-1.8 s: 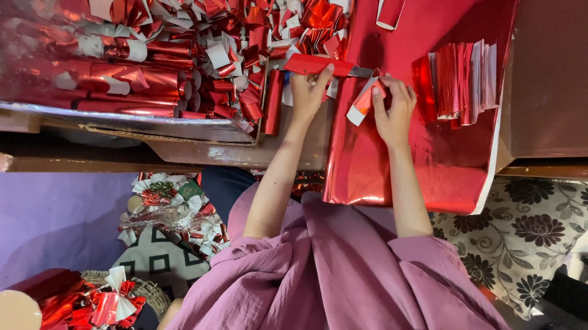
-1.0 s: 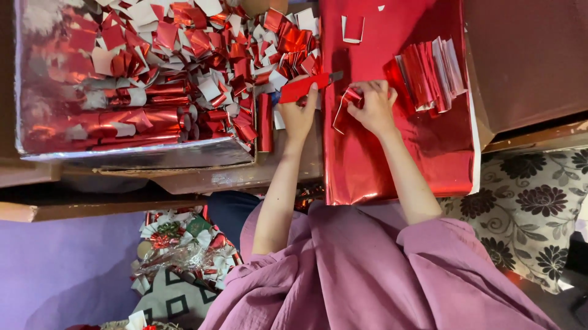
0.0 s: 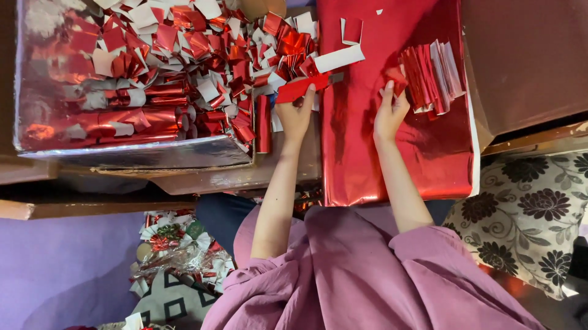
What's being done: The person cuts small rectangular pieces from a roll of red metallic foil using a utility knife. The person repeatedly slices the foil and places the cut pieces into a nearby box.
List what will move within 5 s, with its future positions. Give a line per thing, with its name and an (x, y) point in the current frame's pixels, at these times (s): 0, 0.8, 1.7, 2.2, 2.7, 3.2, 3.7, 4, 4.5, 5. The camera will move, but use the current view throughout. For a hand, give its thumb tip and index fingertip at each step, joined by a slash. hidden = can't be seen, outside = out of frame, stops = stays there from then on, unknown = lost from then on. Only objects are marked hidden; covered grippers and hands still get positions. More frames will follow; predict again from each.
small red foil piece: (394, 79) (352, 86) (354, 85) (355, 86) (354, 88) (351, 92) (352, 93) (352, 93) (350, 96) (349, 97)
left hand: (316, 83)/(308, 81) (301, 83)/(297, 84) (309, 82)/(303, 84) (314, 84)/(307, 88) (315, 84)/(310, 82) (320, 83)/(312, 81) (317, 84)/(311, 81) (312, 86)/(305, 88) (317, 88)/(312, 97) (308, 93)/(304, 95)
right hand: (390, 84)/(394, 73) (350, 94)/(360, 76) (358, 93)/(367, 78) (353, 94)/(365, 76) (348, 94)/(359, 79) (360, 93)/(356, 87) (363, 94)/(365, 86) (361, 93)/(365, 86) (362, 96)/(359, 94) (363, 96)/(356, 96)

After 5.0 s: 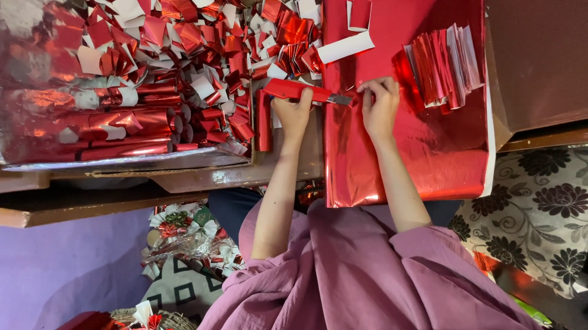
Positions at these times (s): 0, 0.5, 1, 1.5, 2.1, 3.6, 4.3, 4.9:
red utility knife: (304, 92) (298, 94) (296, 92) (292, 91) (294, 90) (287, 90) (286, 89) (293, 87)
left hand: (310, 89)/(305, 91) (304, 93)/(300, 91) (297, 91)/(296, 93) (293, 90)/(293, 93) (295, 89)/(294, 93) (286, 89)/(292, 95) (287, 87)/(290, 90) (295, 88)/(294, 86)
right hand: (369, 92)/(361, 92) (357, 94)/(361, 93) (352, 95)/(358, 93) (352, 98)/(348, 97) (351, 103)/(349, 97) (347, 98)/(342, 93) (344, 109)/(342, 94) (351, 99)/(348, 87)

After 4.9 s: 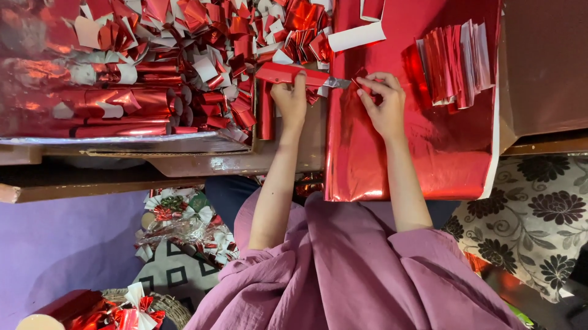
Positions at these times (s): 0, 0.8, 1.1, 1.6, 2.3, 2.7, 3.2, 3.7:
left hand: (302, 77)/(300, 75) (317, 69)/(310, 70) (311, 70)/(307, 73) (319, 70)/(313, 76) (323, 69)/(315, 78) (318, 71)/(309, 89) (288, 66)/(301, 75) (290, 65)/(304, 79)
right hand: (359, 91)/(357, 79) (359, 90)/(354, 81) (358, 91)/(353, 83) (356, 90)/(353, 83) (358, 90)/(352, 87) stops

